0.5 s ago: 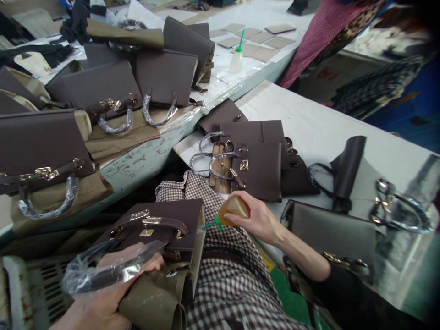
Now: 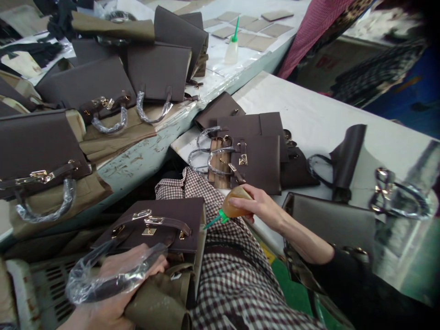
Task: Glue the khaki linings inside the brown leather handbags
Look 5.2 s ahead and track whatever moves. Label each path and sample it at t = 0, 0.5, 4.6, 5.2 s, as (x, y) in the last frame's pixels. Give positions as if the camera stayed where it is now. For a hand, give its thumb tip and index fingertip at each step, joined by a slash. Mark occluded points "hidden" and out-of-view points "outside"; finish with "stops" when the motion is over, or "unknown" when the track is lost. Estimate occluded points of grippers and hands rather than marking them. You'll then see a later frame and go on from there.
amber glue bottle with green nozzle: (236, 204) (234, 212) (241, 215) (223, 212)
brown leather handbag with khaki lining: hidden (159, 243) (160, 205) (165, 199)
right hand: (229, 199)/(234, 200) (228, 208)/(227, 207) (251, 198)/(235, 202) (230, 192)/(216, 199)

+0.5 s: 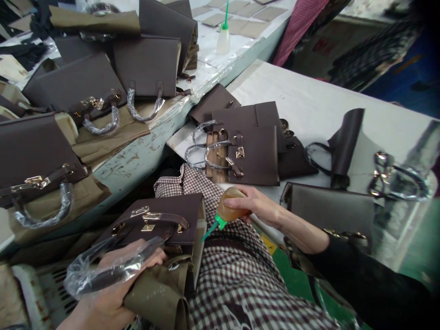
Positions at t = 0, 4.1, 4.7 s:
amber glue bottle with green nozzle: (231, 205) (236, 209) (218, 207)
brown leather handbag with khaki lining: (158, 240) (155, 204) (159, 198)
left hand: (141, 278)/(156, 260) (133, 269)/(123, 280) (154, 217)/(165, 213)
right hand: (225, 202)/(225, 201) (246, 191)/(230, 196) (224, 186)/(210, 195)

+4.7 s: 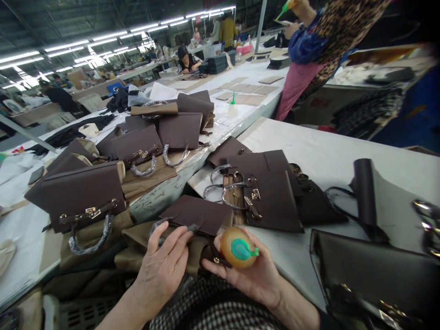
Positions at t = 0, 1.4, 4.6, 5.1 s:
amber glue bottle with green nozzle: (238, 247) (275, 221) (230, 231) (258, 216)
brown leather handbag with khaki lining: (189, 234) (205, 236) hidden (179, 255)
left hand: (184, 251)/(191, 249) (207, 239)/(219, 240) unknown
right hand: (242, 228)/(231, 235) (279, 200)/(250, 219) (224, 246)/(234, 209) (249, 220)/(256, 196)

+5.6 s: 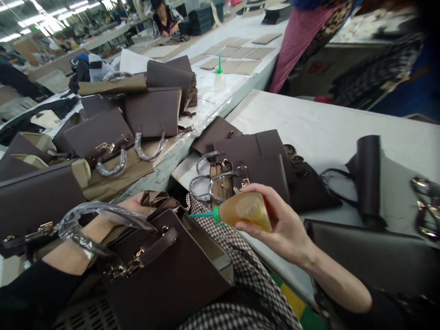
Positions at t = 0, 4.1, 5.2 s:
amber glue bottle with green nozzle: (243, 212) (230, 219) (236, 226)
right hand: (236, 224)/(243, 194) (223, 224)/(228, 207) (229, 224)/(235, 220)

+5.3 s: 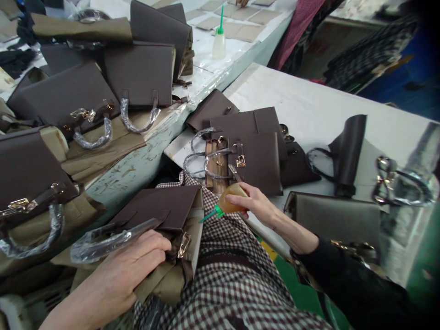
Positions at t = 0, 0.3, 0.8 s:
amber glue bottle with green nozzle: (232, 199) (236, 210) (238, 228)
right hand: (227, 197)/(230, 195) (231, 206)/(230, 205) (235, 224)/(230, 220)

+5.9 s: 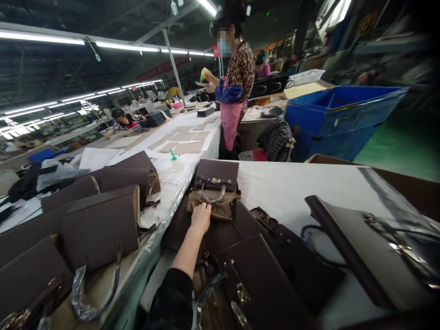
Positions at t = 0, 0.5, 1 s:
left hand: (214, 215)/(212, 207) (177, 239)/(179, 243) (191, 267)/(189, 263)

